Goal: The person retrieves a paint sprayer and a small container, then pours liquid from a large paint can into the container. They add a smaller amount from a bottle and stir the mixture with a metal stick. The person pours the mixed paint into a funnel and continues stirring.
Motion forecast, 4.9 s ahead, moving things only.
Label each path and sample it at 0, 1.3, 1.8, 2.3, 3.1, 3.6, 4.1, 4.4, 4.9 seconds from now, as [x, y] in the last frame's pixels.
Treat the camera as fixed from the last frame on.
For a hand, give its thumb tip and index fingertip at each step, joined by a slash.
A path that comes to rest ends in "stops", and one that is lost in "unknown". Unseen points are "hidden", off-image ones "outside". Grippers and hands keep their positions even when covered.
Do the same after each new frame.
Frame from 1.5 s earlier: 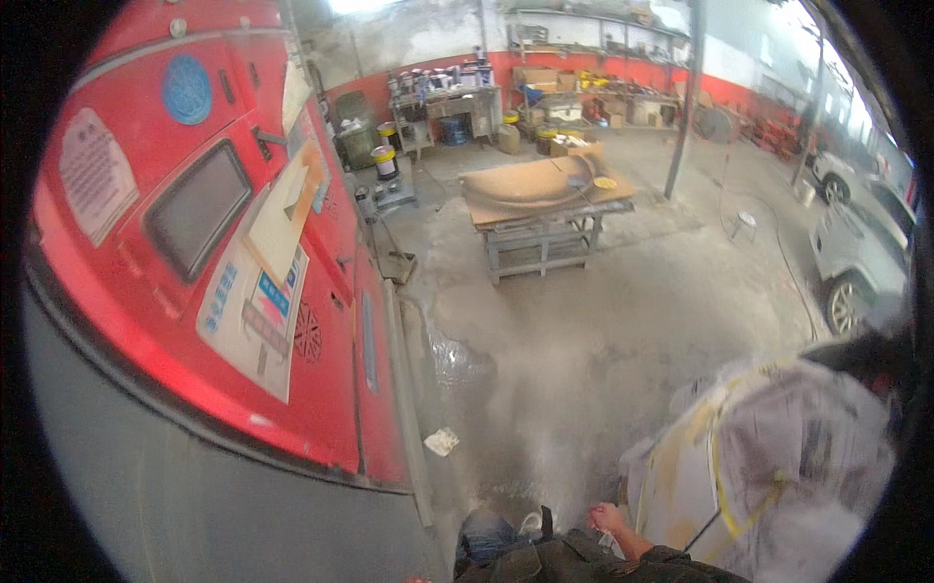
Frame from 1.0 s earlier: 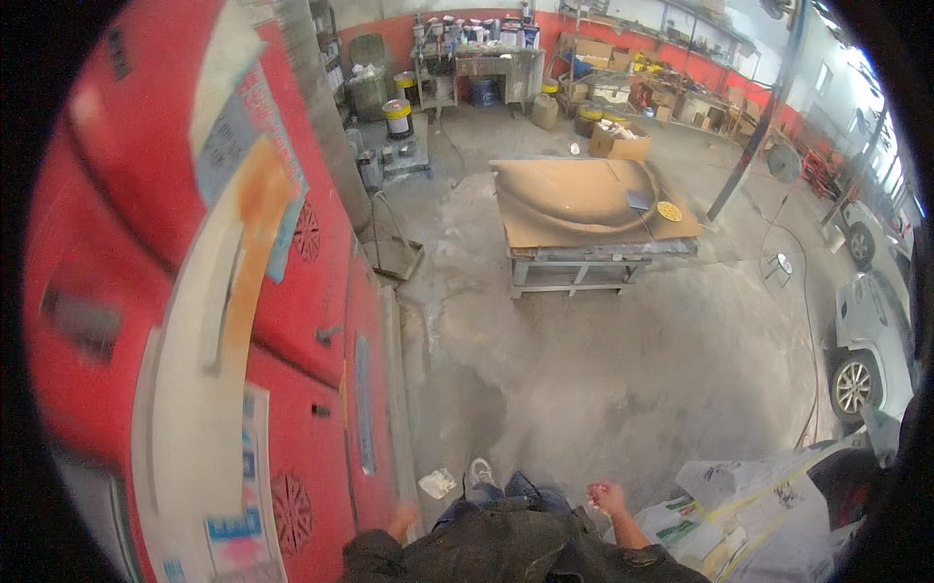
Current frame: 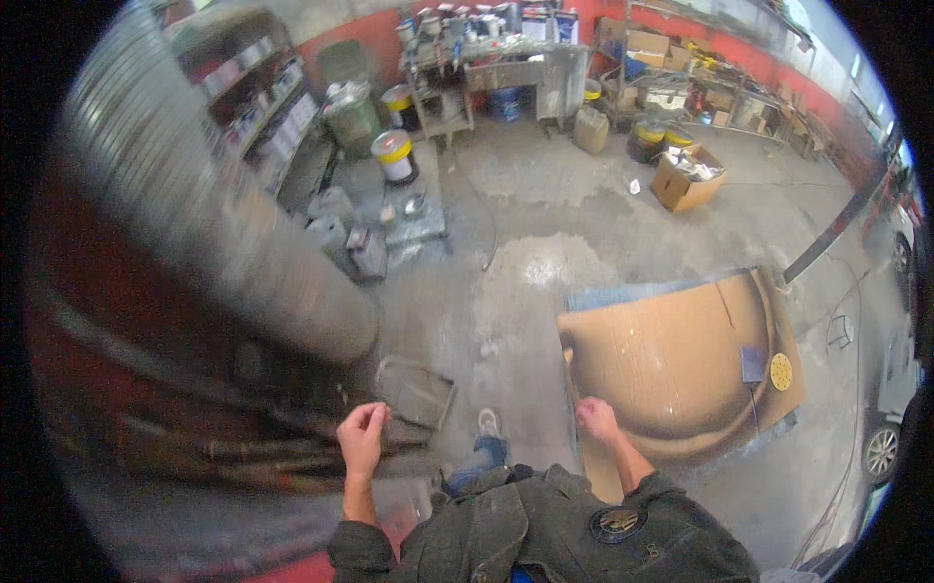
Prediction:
blue spray gun with grey cup: [448, 55] [448, 55] [448, 55] [448, 55] [448, 55] [463, 52] [481, 40] [498, 40] [497, 40]
round grey spray cup lid: hidden [458, 17] [458, 17] [458, 17] [458, 17] [459, 20] outside outside outside
left hand: [381, 407]/[384, 406] [438, 184]/[436, 190] [438, 152]/[437, 160] [470, 125]/[473, 134] [472, 135]/[481, 139] [432, 85]/[441, 94] [473, 17]/[471, 11] [488, 14]/[493, 10] [462, 6]/[465, 12]
right hand: [577, 409]/[578, 409] [546, 207]/[549, 214] [534, 161]/[533, 168] [549, 124]/[550, 129] [479, 53]/[482, 57] [454, 58]/[464, 58] [483, 45]/[480, 45] [503, 47]/[496, 44] [502, 45]/[504, 43]

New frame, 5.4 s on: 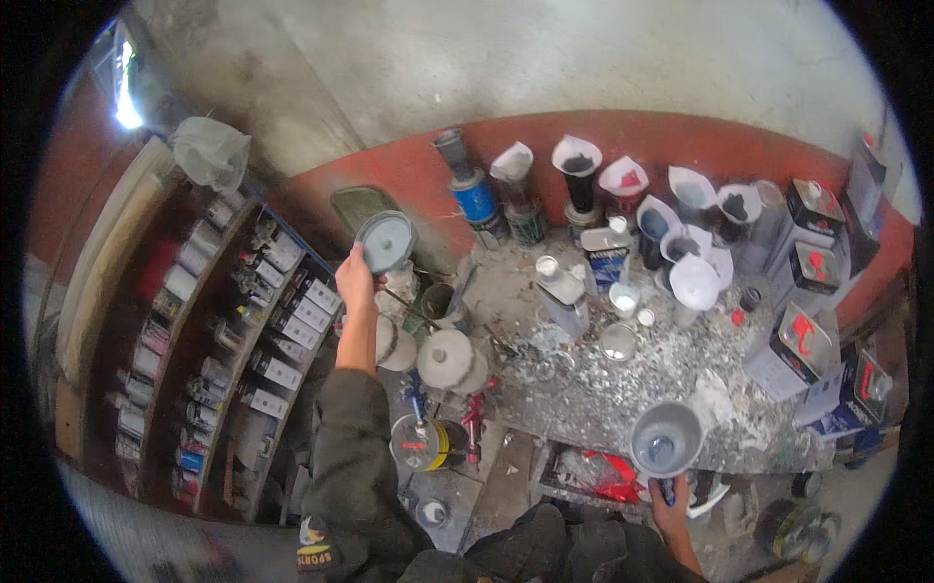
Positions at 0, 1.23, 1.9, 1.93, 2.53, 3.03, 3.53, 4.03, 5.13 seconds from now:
blue spray gun with grey cup: [665, 459] [445, 509] [380, 501] [380, 501] [389, 515] [482, 551] [513, 559] [501, 541] [362, 500]
small metal spray gun air cap: [661, 449] hidden hidden hidden hidden hidden hidden [444, 563] outside
left hand: [364, 245]/[380, 257] outside outside outside outside [446, 576]/[452, 568] [504, 572]/[508, 565] [440, 578]/[442, 575] outside
right hand: [651, 487]/[667, 464] [507, 506]/[479, 488] [423, 492]/[399, 480] [421, 492]/[398, 480] [436, 520]/[425, 496] [531, 552]/[505, 532] [570, 558]/[536, 544] [549, 538]/[529, 518] [400, 498]/[409, 484]

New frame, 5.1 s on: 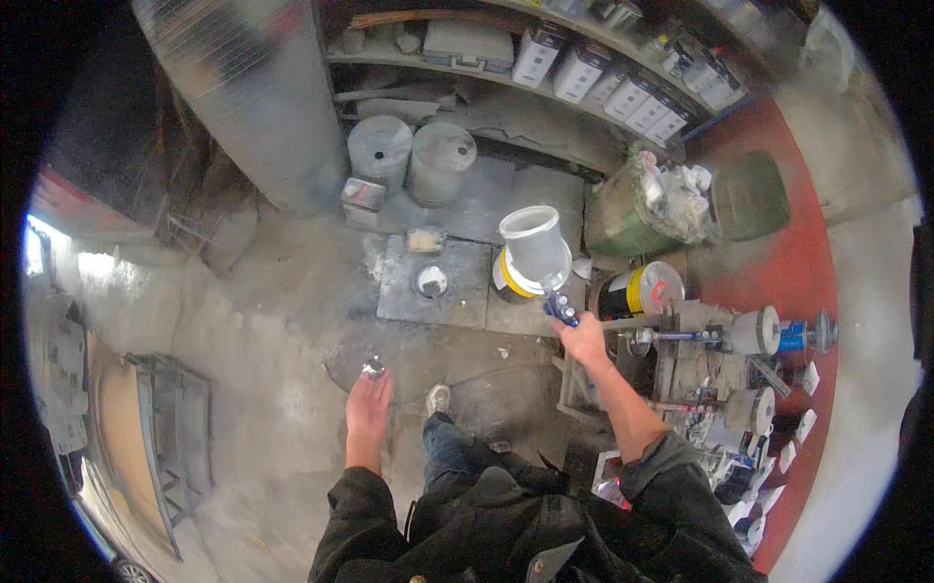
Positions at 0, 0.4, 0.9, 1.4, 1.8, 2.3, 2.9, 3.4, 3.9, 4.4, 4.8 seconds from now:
blue spray gun with grey cup: [547, 280] [534, 260] [558, 292] [651, 434] [670, 487] [668, 490] [664, 484] [662, 476] [658, 472] [650, 478] [655, 484]
small metal spray gun air cap: [374, 367] [381, 375] [442, 353] [552, 407] [565, 434] [562, 432] [554, 425] [571, 431] [555, 420] [564, 436] [547, 420]
left hand: [362, 375]/[367, 373] [369, 371]/[376, 370] [431, 348]/[439, 351] [560, 390]/[553, 401] [570, 429]/[571, 425] [572, 429]/[567, 418] [569, 414]/[560, 415] [580, 418]/[577, 415] [563, 414]/[558, 412] [566, 430]/[571, 423] [560, 403]/[544, 420]
right hand: [551, 320]/[565, 322] [520, 282]/[518, 294] [539, 311]/[534, 317] [590, 436]/[583, 449] [604, 469]/[589, 480] [603, 470]/[588, 480] [597, 465]/[580, 477] [593, 458]/[579, 475] [590, 458]/[576, 471] [582, 462]/[571, 480] [587, 469]/[571, 485]

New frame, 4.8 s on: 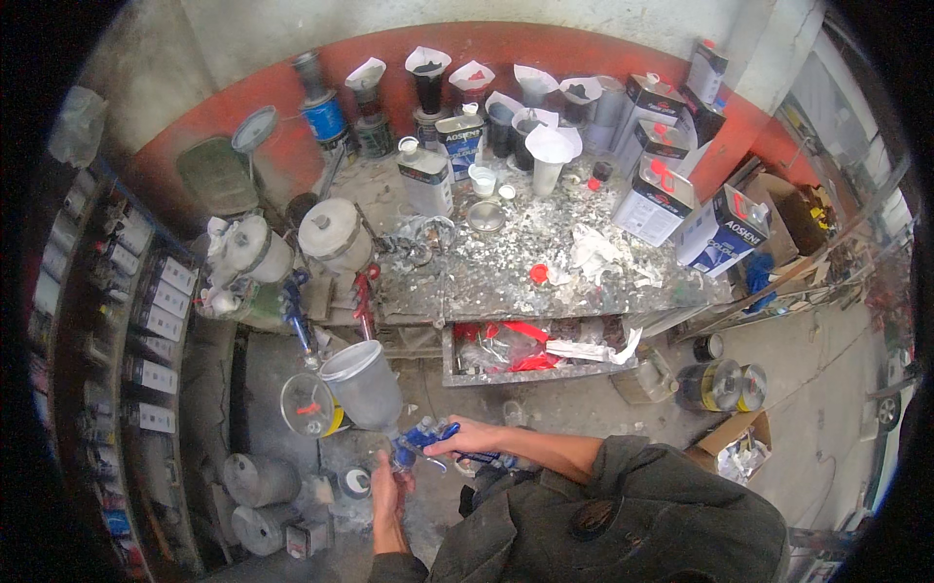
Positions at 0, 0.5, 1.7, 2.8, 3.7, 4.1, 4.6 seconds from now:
blue spray gun with grey cup: [397, 429] [384, 437] [437, 258] [436, 257] [436, 257] [436, 257] hidden
small clear plastic cup: hidden hidden hidden [571, 355] [415, 462] [298, 482] [239, 488]
left hand: [381, 452]/[404, 461] [382, 458]/[403, 455] [374, 528]/[392, 520] [401, 498]/[393, 487] [411, 459]/[382, 447] [260, 470]/[269, 470] [218, 483]/[220, 485]
right hand: [423, 453]/[450, 457] [419, 457]/[442, 459] [429, 314]/[443, 291] [584, 362]/[584, 359] [397, 453]/[380, 442] [267, 415]/[271, 416] [147, 259]/[160, 273]

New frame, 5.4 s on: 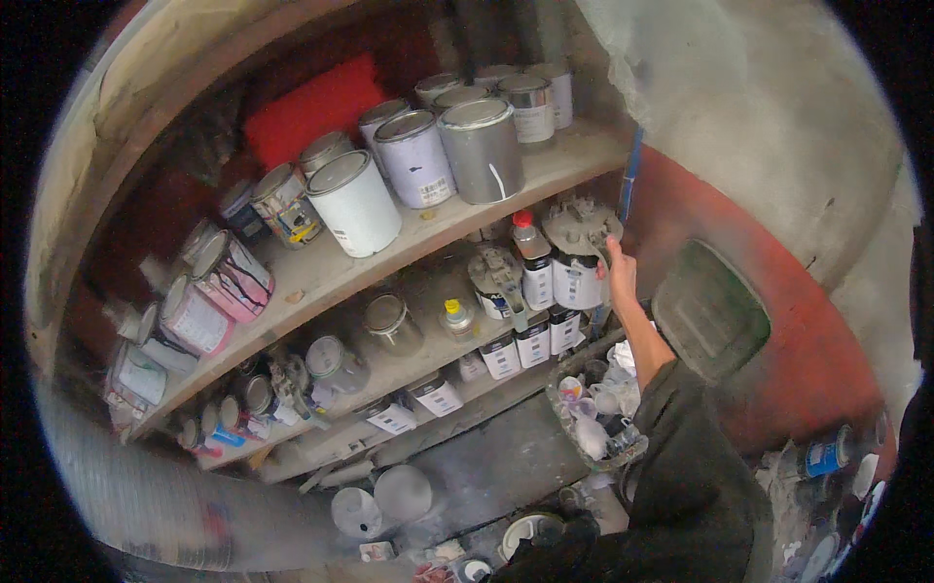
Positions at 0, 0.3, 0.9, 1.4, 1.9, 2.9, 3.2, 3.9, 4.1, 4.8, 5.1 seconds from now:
small clear plastic cup: [442, 555] [436, 560] [469, 491] [489, 456] [486, 441] [482, 433] [486, 431] [491, 434] stops
large white paint can with pouring lid: [581, 255] [617, 286] [527, 456] [429, 505] [373, 519] [354, 514] [354, 517] [355, 521] [353, 520] [353, 530] [353, 534]
left hand: [436, 570]/[441, 570] [434, 561]/[437, 560] [461, 524]/[429, 494] [459, 514]/[419, 490] [457, 506]/[417, 482] [453, 498]/[410, 475] [457, 497]/[416, 474] [460, 501]/[422, 479] [459, 499]/[421, 479] [462, 504]/[423, 480] [461, 507]/[423, 483]
right hand: [611, 235]/[599, 258] [639, 289]/[623, 302] [577, 469]/[612, 482] outside outside outside outside outside outside outside outside

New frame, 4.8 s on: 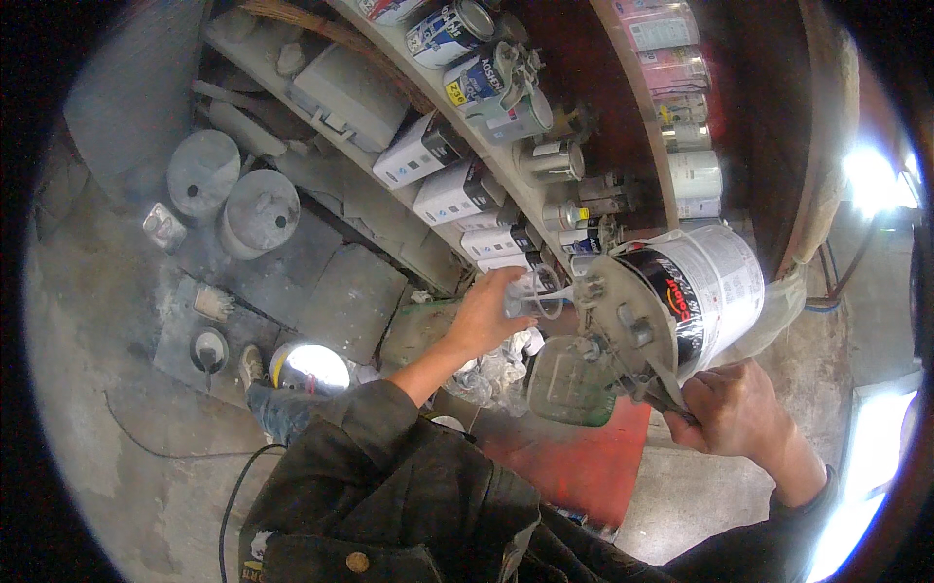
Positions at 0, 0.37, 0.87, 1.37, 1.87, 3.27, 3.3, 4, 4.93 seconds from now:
small clear plastic cup: [533, 293] [534, 296] [533, 302] [531, 302] [531, 303] [531, 306] [531, 306] [531, 306] [536, 315]
large white paint can with pouring lid: [674, 302] [675, 305] [676, 311] [674, 309] [673, 312] [672, 313] [672, 313] [671, 313] [674, 324]

